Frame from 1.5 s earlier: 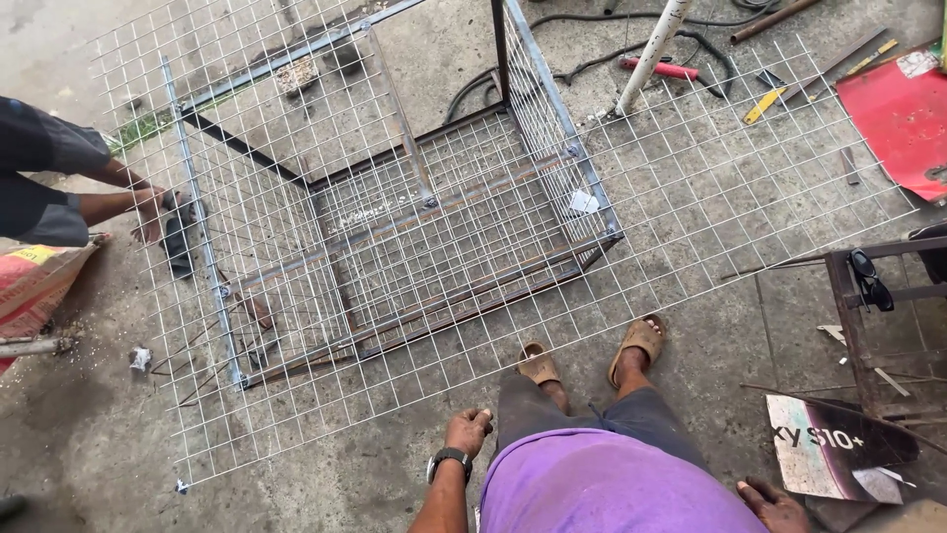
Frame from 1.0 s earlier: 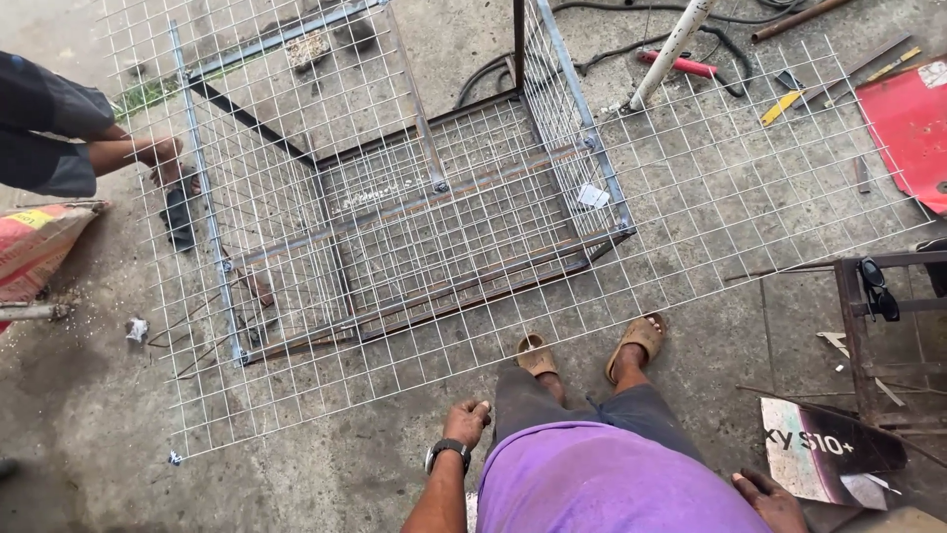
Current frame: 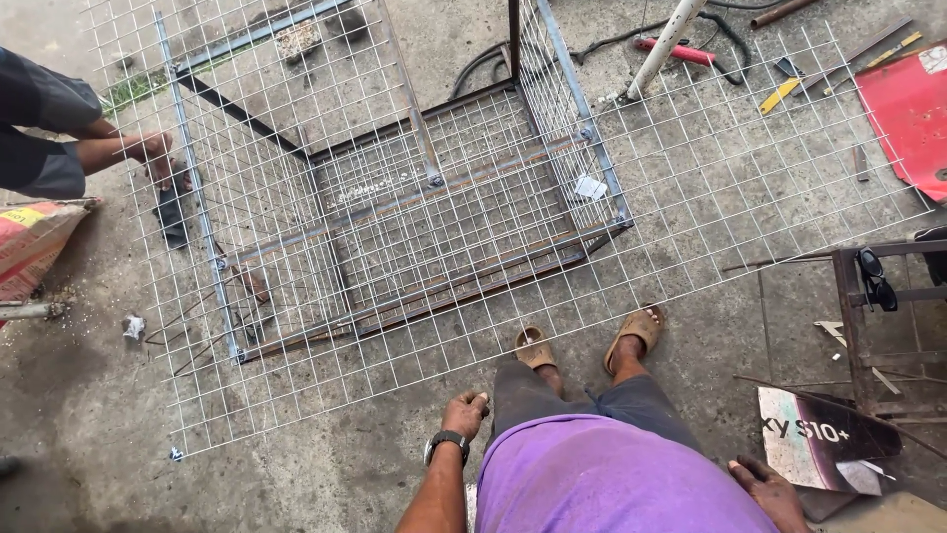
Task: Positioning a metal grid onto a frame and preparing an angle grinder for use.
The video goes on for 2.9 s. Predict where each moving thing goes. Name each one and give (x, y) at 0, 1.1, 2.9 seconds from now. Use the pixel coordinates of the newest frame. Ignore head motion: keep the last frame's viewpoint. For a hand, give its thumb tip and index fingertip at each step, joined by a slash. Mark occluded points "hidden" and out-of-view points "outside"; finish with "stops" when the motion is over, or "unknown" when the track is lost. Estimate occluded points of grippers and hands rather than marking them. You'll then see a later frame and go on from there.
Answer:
rusty metal rack: (892, 326) (892, 326) outside
left hand: (487, 394)/(489, 401) (491, 399)/(492, 409) (897, 329)/(876, 332)
right hand: (730, 462)/(737, 457) (727, 480)/(732, 475) outside

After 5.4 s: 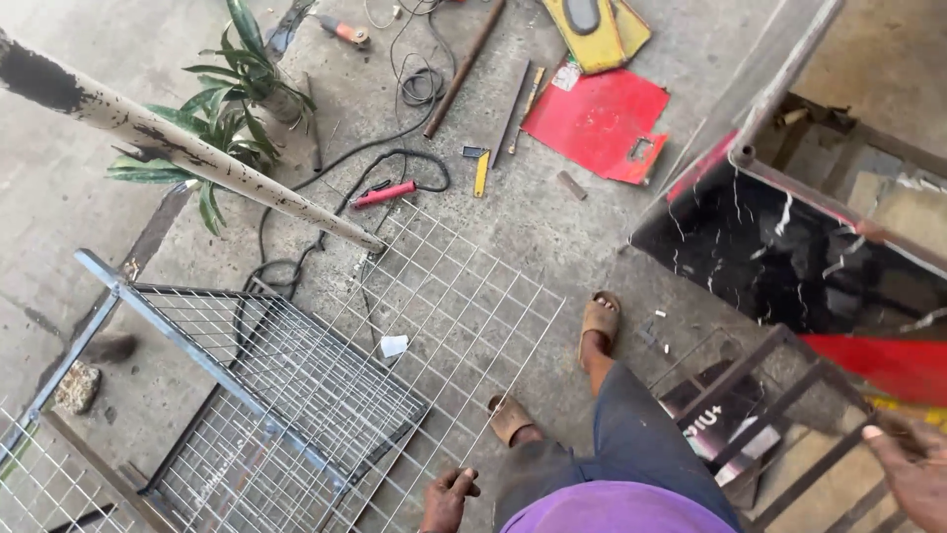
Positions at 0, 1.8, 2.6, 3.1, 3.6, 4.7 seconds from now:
left hand: (471, 470)/(477, 475) (442, 172)/(446, 185) (448, 204)/(458, 213) (399, 156)/(407, 163) (371, 98)/(383, 111) outside/(361, 3)

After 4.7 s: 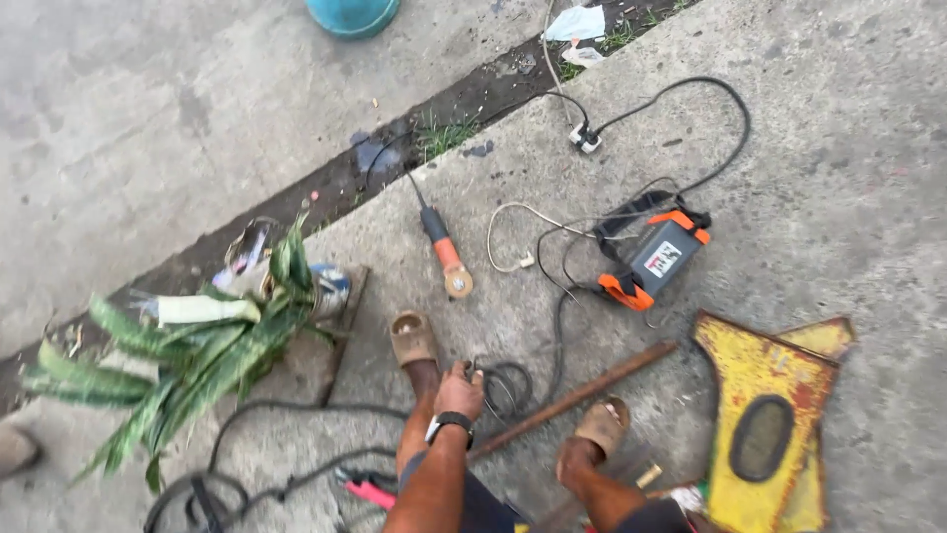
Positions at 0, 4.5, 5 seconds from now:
white extension socket with black tape: (584, 139) (474, 221) (481, 224)

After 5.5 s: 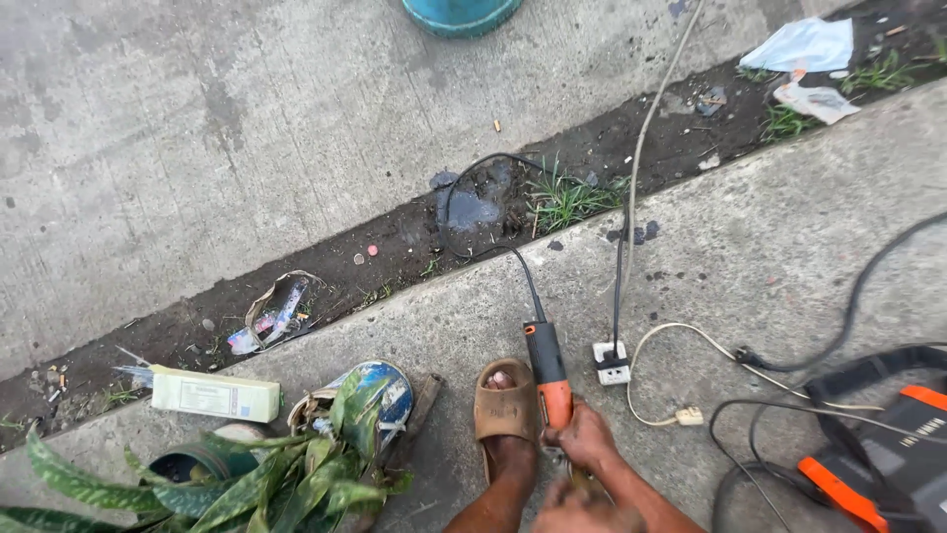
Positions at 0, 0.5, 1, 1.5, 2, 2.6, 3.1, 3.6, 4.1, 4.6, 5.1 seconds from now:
orange angle grinder: (553, 392) outside hidden hidden hidden hidden hidden hidden hidden hidden hidden
left hand: (602, 483)/(580, 490) outside unknown
right hand: (544, 438)/(555, 413) outside unknown

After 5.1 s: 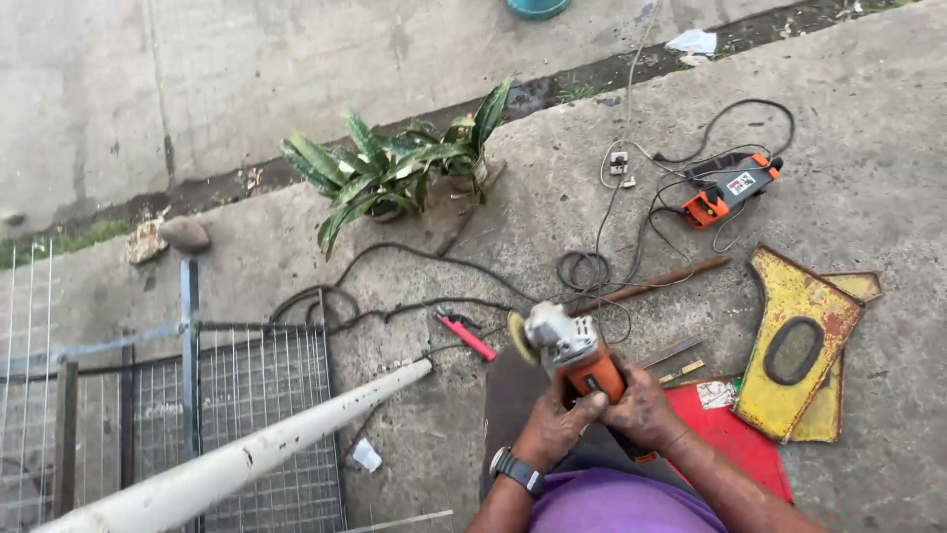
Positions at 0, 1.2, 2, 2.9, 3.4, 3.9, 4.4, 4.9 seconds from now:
orange angle grinder: (587, 370) (581, 57) (590, 85) (600, 56) (605, 41) (608, 39) (584, 72) (581, 78)
white extension socket with black tape: (618, 163) (618, 163) (618, 163) hidden hidden (566, 132) (584, 130) (588, 124)
left hand: (602, 397)/(591, 367) (598, 56)/(595, 55) (598, 86)/(594, 92) unknown
right hand: (586, 401)/(589, 365) (619, 93)/(629, 97) (625, 144)/(629, 153) (611, 151)/(624, 159) (597, 155)/(606, 161) (564, 145)/(570, 149) (566, 146)/(583, 154) (572, 149)/(583, 153)

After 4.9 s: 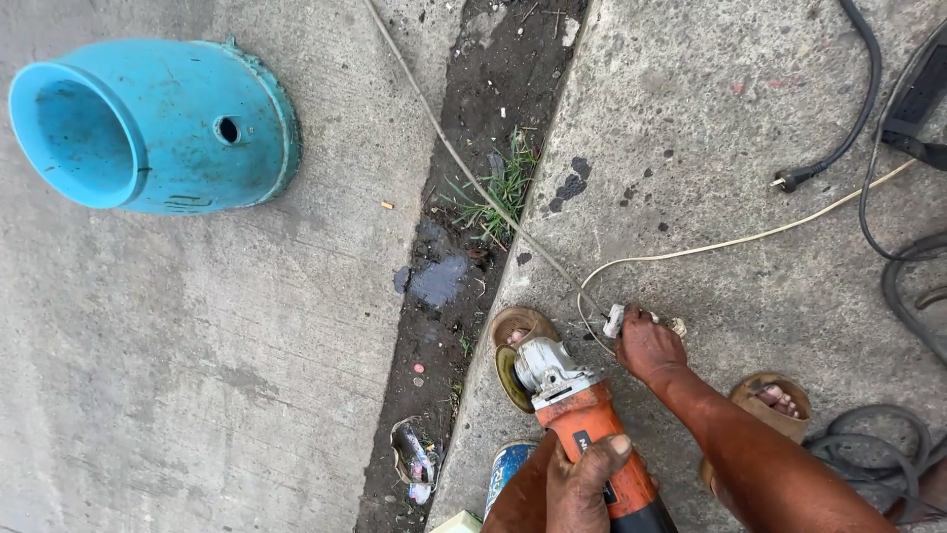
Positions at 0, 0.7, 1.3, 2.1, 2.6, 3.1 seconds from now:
orange angle grinder: (586, 428) (598, 423) (624, 435) (723, 508) (788, 526) outside
white extension socket with black tape: (621, 320) (668, 309) stops
cream cord with plug: (676, 327) (676, 327) (814, 383) hidden hidden outside
left hand: (619, 431)/(604, 413) (635, 427)/(615, 409) (657, 446)/(643, 435) (758, 511)/(730, 488) outside outside
right hand: (622, 337)/(634, 302) (675, 356)/(705, 329) (794, 394)/(825, 394) unknown

